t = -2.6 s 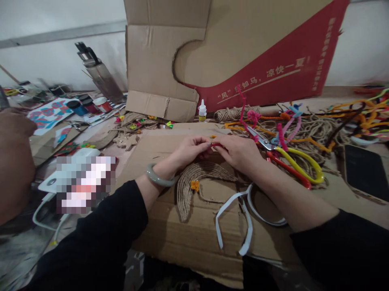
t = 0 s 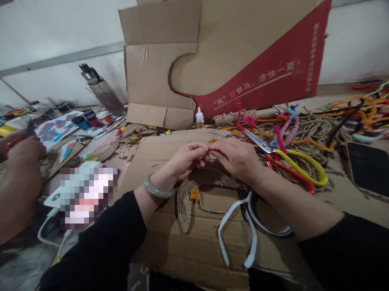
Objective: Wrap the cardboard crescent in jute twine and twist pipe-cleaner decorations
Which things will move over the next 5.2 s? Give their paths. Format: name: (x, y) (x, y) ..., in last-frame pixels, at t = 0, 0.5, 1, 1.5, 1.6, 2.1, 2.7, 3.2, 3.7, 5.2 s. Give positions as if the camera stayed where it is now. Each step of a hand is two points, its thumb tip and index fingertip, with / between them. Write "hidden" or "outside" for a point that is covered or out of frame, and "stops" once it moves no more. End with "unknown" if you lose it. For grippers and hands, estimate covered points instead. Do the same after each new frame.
pink pipe cleaner: (209, 150) (210, 152) (212, 150) (211, 148) (210, 148) (211, 148) (210, 149) (211, 149) (208, 152) (207, 158)
right hand: (213, 150)/(209, 151) (214, 151)/(212, 155) (213, 151)/(215, 159) (213, 152)/(209, 152) (213, 151)/(209, 152) (213, 149)/(212, 148) (215, 149)/(210, 151) (215, 148)/(209, 151) (216, 148)/(210, 148) (217, 152)/(211, 152)

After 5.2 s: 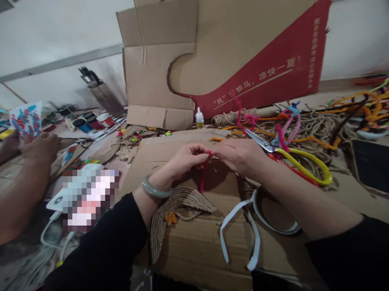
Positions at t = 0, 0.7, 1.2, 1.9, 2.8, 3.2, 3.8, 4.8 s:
pink pipe cleaner: (207, 158) (204, 154) (210, 150) (209, 149) (205, 160) (204, 160) (211, 154) (212, 147)
left hand: (212, 156)/(209, 156) (208, 151)/(208, 151) (211, 150)/(207, 146) (210, 150)/(208, 150) (211, 156)/(208, 157) (211, 160)/(208, 161) (207, 157)/(211, 158) (212, 154)/(210, 150)
right hand: (217, 152)/(212, 153) (213, 151)/(209, 154) (213, 152)/(208, 153) (212, 150)/(209, 151) (213, 153)/(207, 153) (215, 158)/(209, 158) (216, 154)/(216, 161) (214, 151)/(208, 153)

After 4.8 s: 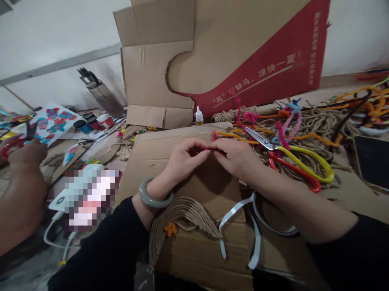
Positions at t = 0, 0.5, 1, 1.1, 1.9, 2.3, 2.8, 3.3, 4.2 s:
pink pipe cleaner: (211, 146) (207, 147) (206, 143) (206, 143) (206, 146) (202, 146) (205, 147) (209, 143) (208, 150)
left hand: (211, 153)/(209, 149) (209, 149)/(209, 149) (208, 150)/(209, 150) (208, 150)/(209, 151) (210, 152)/(212, 150) (208, 151)/(206, 149) (208, 154)/(210, 153) (204, 149)/(207, 148) (210, 153)/(208, 152)

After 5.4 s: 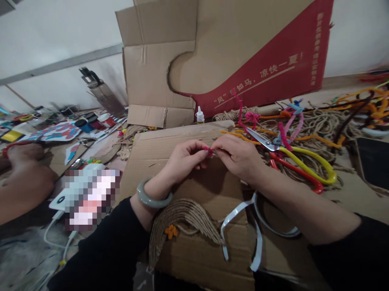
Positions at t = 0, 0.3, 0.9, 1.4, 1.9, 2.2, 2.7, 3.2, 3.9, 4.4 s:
left hand: (211, 151)/(210, 153) (211, 154)/(208, 157) (210, 156)/(209, 155) (209, 148)/(209, 147) (209, 148)/(210, 144) (212, 154)/(208, 136) (207, 153)/(210, 145) (209, 154)/(211, 147) (210, 157)/(215, 152) (210, 153)/(209, 147)
right hand: (215, 149)/(211, 152) (216, 155)/(208, 159) (214, 152)/(214, 154) (215, 145)/(211, 145) (212, 151)/(206, 141) (215, 153)/(208, 152) (212, 155)/(208, 157) (214, 152)/(213, 162) (215, 153)/(213, 159) (211, 157)/(208, 158)

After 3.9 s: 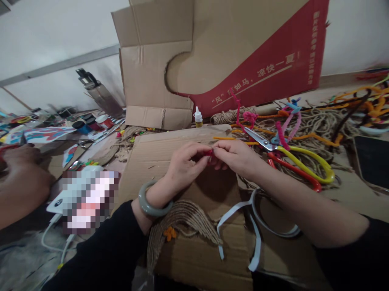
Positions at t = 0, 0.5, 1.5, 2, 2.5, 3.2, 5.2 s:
pink pipe cleaner: (211, 153) (208, 149) (208, 150) (206, 149) (223, 165) (215, 198) (216, 202)
twine-wrapped cardboard crescent: (176, 213) (176, 213) (176, 213) (176, 213) (181, 208) (171, 179) (171, 179)
orange pipe-cleaner flower: (170, 234) (170, 234) (170, 234) (170, 234) (167, 224) (169, 192) (169, 192)
red and yellow handled scissors: (282, 155) (282, 155) (282, 155) (282, 155) (282, 155) (282, 155) (308, 210)
left hand: (208, 158)/(213, 153) (207, 154)/(206, 147) (202, 153)/(204, 154) (192, 144)/(193, 144) (172, 226)/(182, 198) (219, 212)/(217, 193) (215, 205)/(211, 202)
right hand: (213, 153)/(210, 160) (209, 158)/(205, 158) (212, 156)/(209, 160) (210, 156)/(210, 158) (231, 174)/(228, 176) (226, 206)/(216, 194) (304, 239)/(297, 199)

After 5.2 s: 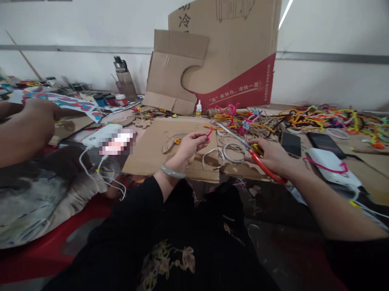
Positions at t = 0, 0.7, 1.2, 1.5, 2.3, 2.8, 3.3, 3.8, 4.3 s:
pink pipe cleaner: (208, 136) (221, 132) (236, 131) (222, 119) (190, 114) (193, 116) (192, 115) (189, 117) (190, 118)
red and yellow handled scissors: (250, 150) (253, 161) (265, 162) (259, 155) (262, 148) stops
left hand: (207, 138)/(205, 136) (221, 132)/(220, 131) (235, 133)/(235, 131) (223, 118)/(220, 116) (191, 113)/(188, 112) (194, 116)/(193, 116) (192, 115)/(192, 115) (191, 118)/(189, 118) (192, 119)/(189, 119)
right hand: (245, 158)/(247, 144) (247, 165)/(247, 155) (257, 165)/(259, 157) (257, 157)/(260, 148) (204, 120)/(203, 117) (194, 116)/(192, 120) (195, 116)/(195, 119) (179, 141)/(179, 144) (182, 143)/(180, 146)

